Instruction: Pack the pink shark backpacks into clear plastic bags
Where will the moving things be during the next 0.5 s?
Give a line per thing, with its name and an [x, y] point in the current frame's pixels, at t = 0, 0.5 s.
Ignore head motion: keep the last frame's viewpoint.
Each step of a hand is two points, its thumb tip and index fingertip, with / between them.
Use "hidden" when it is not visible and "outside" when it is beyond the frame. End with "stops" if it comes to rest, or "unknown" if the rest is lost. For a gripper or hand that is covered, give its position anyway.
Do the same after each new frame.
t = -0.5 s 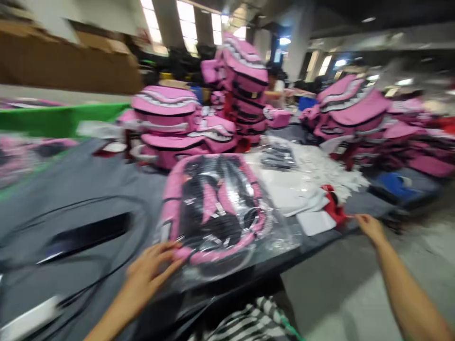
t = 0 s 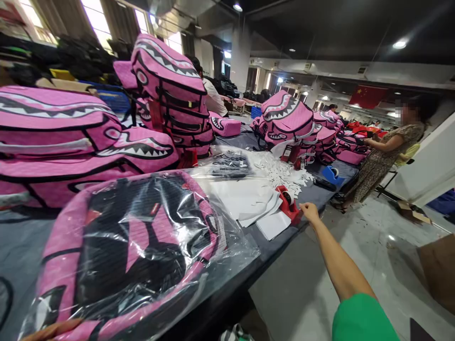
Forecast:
strip of clear tape: [299, 207] [256, 232]
right hand: [299, 203]/[303, 210] [261, 219]/[266, 233]

